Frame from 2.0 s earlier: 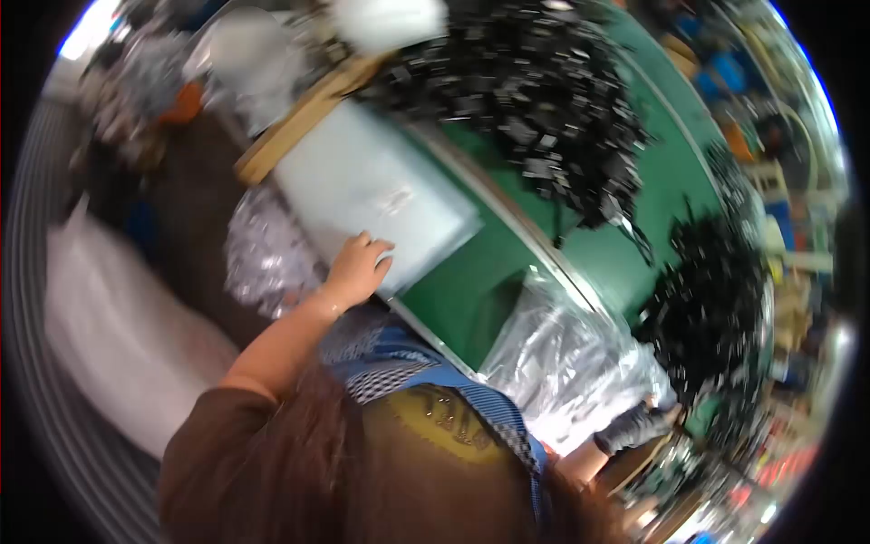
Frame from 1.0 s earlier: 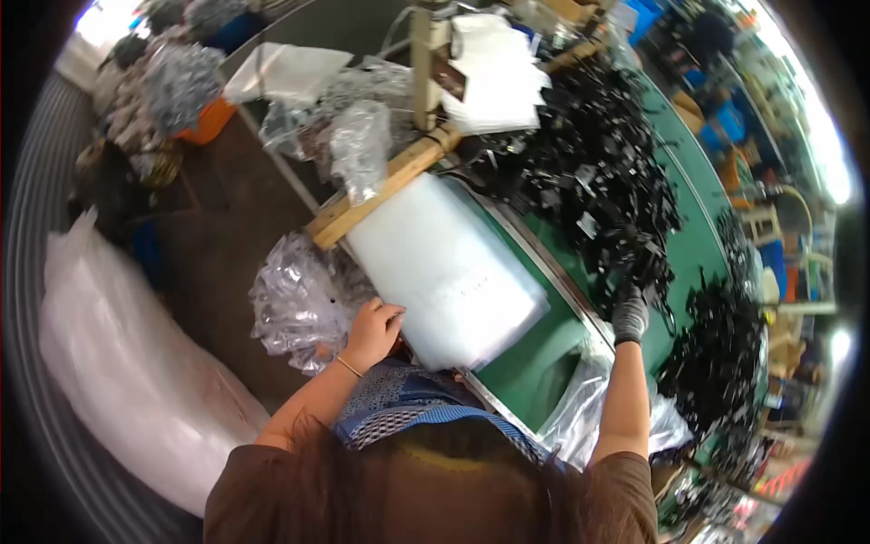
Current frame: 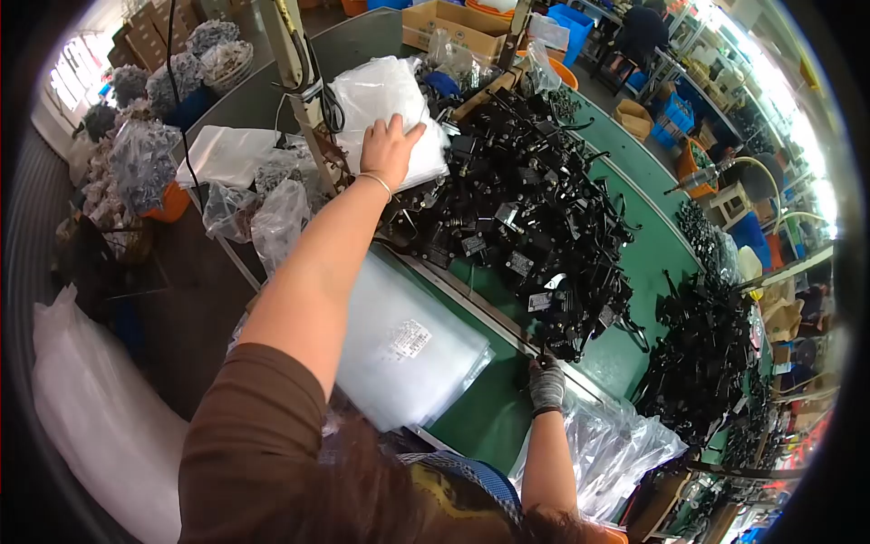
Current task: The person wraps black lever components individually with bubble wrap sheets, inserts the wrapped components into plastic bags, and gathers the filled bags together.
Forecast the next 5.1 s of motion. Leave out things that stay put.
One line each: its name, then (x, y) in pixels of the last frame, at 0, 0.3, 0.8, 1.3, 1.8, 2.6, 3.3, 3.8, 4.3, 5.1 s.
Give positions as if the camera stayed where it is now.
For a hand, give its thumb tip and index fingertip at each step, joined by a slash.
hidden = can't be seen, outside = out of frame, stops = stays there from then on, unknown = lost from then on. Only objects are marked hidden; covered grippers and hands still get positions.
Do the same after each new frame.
stack of bubble wrap sleeves: (387, 120) (415, 126) (457, 218) (457, 235) (294, 341) (370, 350) (436, 272) (435, 274) (420, 274) (420, 272)
left hand: (402, 146)/(425, 128) (427, 189)/(450, 181) (436, 336)/(454, 322) (430, 234)/(426, 207) (322, 375)/(326, 330) (320, 415)/(351, 353) (439, 288)/(460, 258) (352, 258)/(349, 248) (343, 222)/(346, 216) (378, 193)/(377, 185)
right hand: (532, 362)/(540, 356) (559, 320)/(572, 308) (473, 218)/(511, 221) (469, 239)/(498, 226) (380, 472)/(383, 438) (347, 434)/(338, 416) (362, 242)/(368, 236) (356, 256)/(365, 249) (376, 305)/(387, 260) (389, 319)/(390, 279)

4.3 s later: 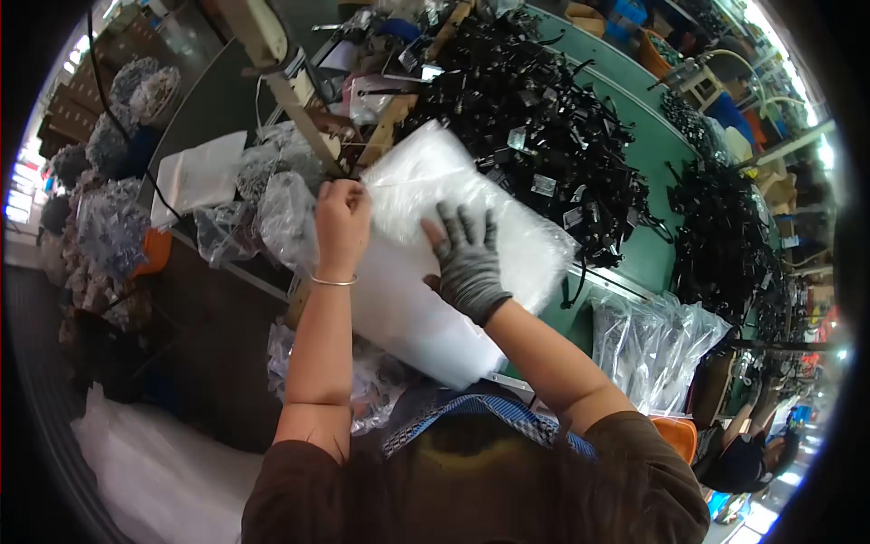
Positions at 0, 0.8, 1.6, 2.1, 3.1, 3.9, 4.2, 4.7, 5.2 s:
stack of bubble wrap sleeves: (462, 224) (458, 223) (456, 224) (450, 244) (400, 233) (479, 208) (486, 207) (491, 198) (445, 222)
left hand: (363, 196)/(364, 189) (386, 155)/(381, 147) (488, 245)/(476, 217) (478, 260)/(449, 231) (438, 275)/(400, 257) (512, 249)/(522, 209) (525, 245)/(535, 211) (425, 203)/(450, 196) (409, 259)/(420, 242)
right hand: (429, 270)/(427, 220) (443, 280)/(434, 239) (592, 250)/(594, 242) (519, 235)/(515, 223) (463, 201)/(482, 186) (656, 176)/(661, 165) (598, 200)/(615, 170) (521, 212)/(536, 174) (454, 264)/(444, 222)

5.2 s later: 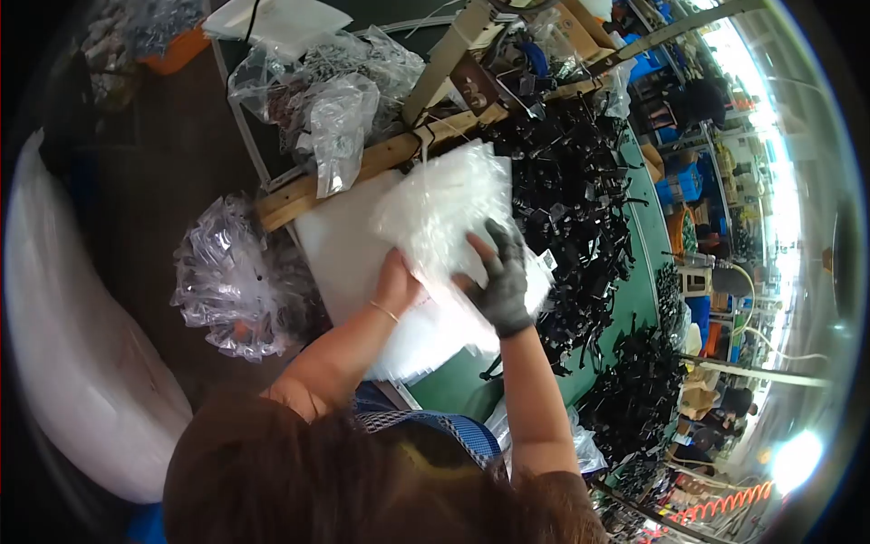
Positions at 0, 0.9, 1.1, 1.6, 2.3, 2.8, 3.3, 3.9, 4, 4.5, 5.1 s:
stack of bubble wrap sleeves: (459, 231) (481, 230) stops
black brake lever: hidden hidden hidden hidden (590, 361) (549, 324) (526, 314) (506, 356) (513, 354) (509, 349) (511, 360)
left hand: (411, 238)/(429, 231) (477, 251)/(482, 246) (507, 325)/(523, 306) (497, 301)/(492, 278) (521, 298)/(525, 291) (527, 302)/(541, 289) (520, 206)/(527, 177) (520, 309)/(523, 299) (520, 306)/(517, 294) (524, 327)/(526, 314) (491, 340)/(531, 322)
right hand: (462, 273)/(481, 234) (545, 258)/(560, 241) (570, 330)/(568, 325) (565, 272)/(558, 265) (555, 407)/(559, 396) (516, 392)/(506, 390) (507, 365)/(492, 369) (494, 414)/(494, 413) (502, 415)/(502, 414) (496, 411)/(498, 413) (499, 414)/(487, 414)

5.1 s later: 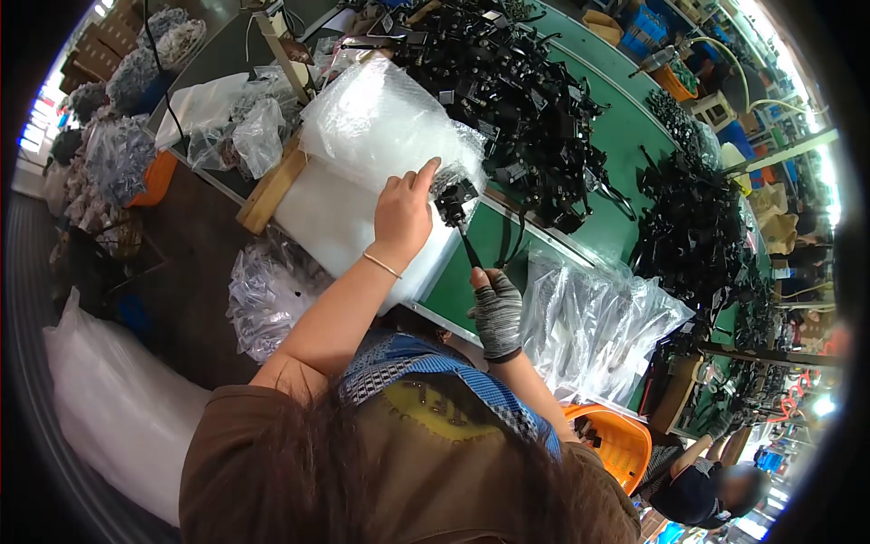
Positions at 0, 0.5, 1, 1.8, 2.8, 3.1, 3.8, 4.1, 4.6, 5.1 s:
stack of bubble wrap sleeves: (389, 132) (389, 132) (389, 132) (389, 132) (389, 132) (391, 125) (399, 160) stops
black brake lever: (455, 211) (448, 212) (457, 210) (520, 217) (507, 274) (500, 273) (502, 278) (503, 280) (504, 283) (508, 295)
bubble wrap sleeve: (394, 133) (397, 134) (406, 139) (522, 233) (503, 286) (497, 287) (497, 291) (499, 294) (501, 297) (505, 310)
clear plastic bag with label: (356, 228) (356, 228) (356, 228) (356, 228) (356, 228) (356, 228) (356, 228) (372, 240) (381, 243) (378, 247)
left hand: (419, 199)/(434, 161) (412, 211)/(409, 163) (427, 187)/(434, 168) (510, 295)/(520, 291) (441, 128)/(444, 128) (333, 125)/(318, 122) (449, 276)/(441, 248) (419, 277)/(423, 265) (428, 278)/(423, 255) (417, 262)/(413, 251)
right hand: (476, 271)/(471, 280) (470, 275)/(456, 292) (476, 276)/(483, 282) (537, 273)/(523, 265) (494, 307)/(483, 307) (488, 314)/(475, 311) (498, 318)/(484, 317) (502, 321)/(488, 320) (507, 323)/(493, 321) (511, 338)/(497, 331)

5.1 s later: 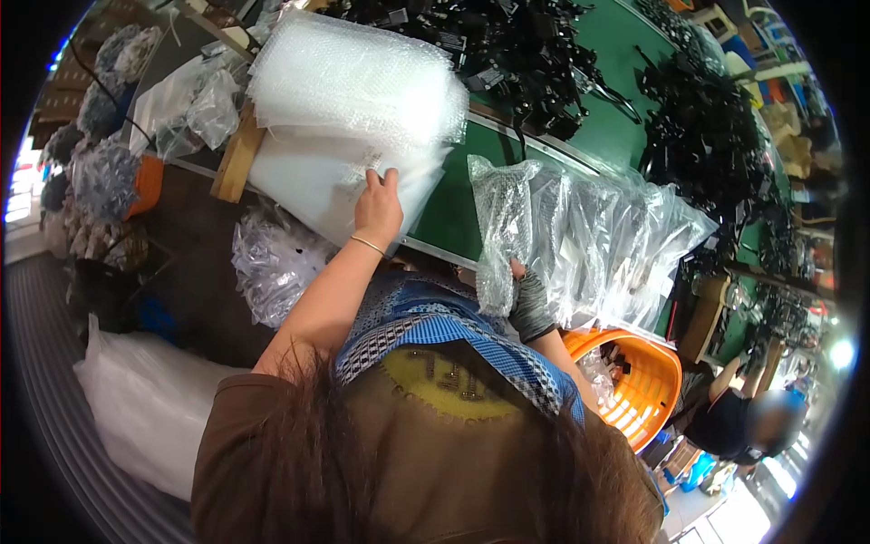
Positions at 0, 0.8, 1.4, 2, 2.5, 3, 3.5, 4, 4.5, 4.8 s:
stack of bubble wrap sleeves: (356, 82) (356, 82) (356, 82) (356, 82) (356, 82) (356, 82) (356, 82) (366, 101) (355, 64) (347, 70)
black brake lever: (503, 214) (466, 235) (433, 228) (415, 226) (432, 243) (417, 249) (463, 253) (597, 226) (623, 223) (629, 220)
bubble wrap sleeve: (502, 231) (467, 254) (438, 245) (420, 244) (436, 260) (418, 265) (469, 263) (592, 239) (620, 234) (626, 235)
clear plastic bag with label: (343, 184) (336, 185) (325, 186) (313, 188) (326, 202) (349, 225) (455, 269) (591, 243) (620, 239) (626, 241)
left hand: (396, 192)/(389, 182) (404, 193)/(403, 190) (388, 194)/(395, 182) (375, 193)/(383, 181) (391, 226)/(400, 210) (414, 191)/(427, 183) (511, 360)/(527, 352) (422, 123)/(426, 81) (360, 105)/(392, 86) (420, 94)/(410, 80)
right hand: (513, 263)/(496, 255) (472, 296)/(471, 283) (452, 278)/(463, 275) (439, 277)/(440, 275) (452, 279)/(451, 279) (441, 269)/(446, 251) (479, 289)/(461, 286) (574, 254)/(589, 261) (601, 259)/(628, 257) (556, 159)/(571, 142)

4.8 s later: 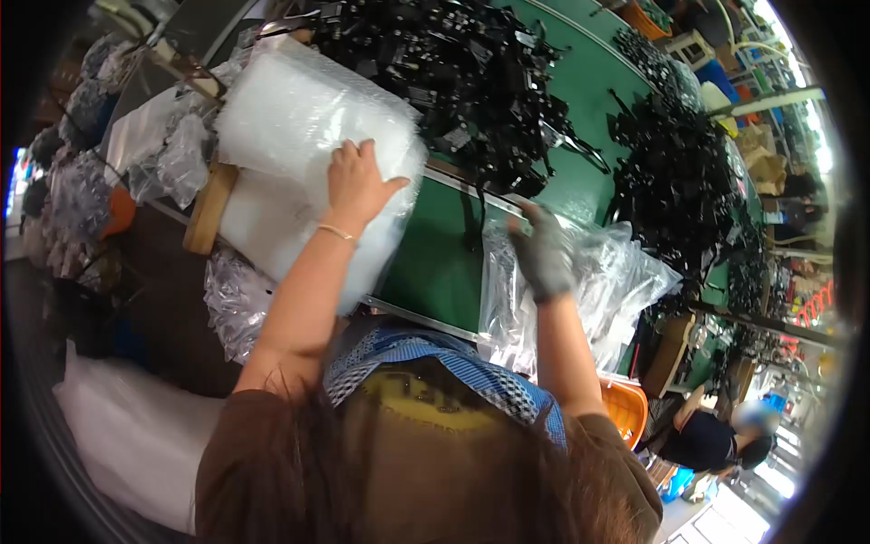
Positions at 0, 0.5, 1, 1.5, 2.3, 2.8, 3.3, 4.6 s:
black brake lever: hidden (488, 146) (417, 194) (366, 197) (378, 232) (446, 207) (435, 258) (448, 263)
bubble wrap sleeve: (322, 117) (306, 119) (310, 113) (289, 128) (278, 162) (432, 238) (426, 276) (441, 283)
clear plastic bag with label: (292, 231) (292, 231) (292, 231) (292, 231) (292, 231) (292, 231) (286, 251) (299, 246)
left hand: (385, 164)/(375, 149) (358, 152)/(348, 144) (355, 160)/(359, 142) (343, 134)/(352, 131) (351, 212)/(364, 192) (423, 323)/(446, 309) (337, 278)/(331, 252) (335, 279)/(325, 251)
right hand: (519, 231)/(535, 212) (485, 184)/(485, 182) (443, 272)/(440, 288) (401, 264)/(412, 264) (410, 295)/(412, 298) (475, 277)/(454, 267) (425, 287)/(416, 288) (440, 307)/(433, 304)

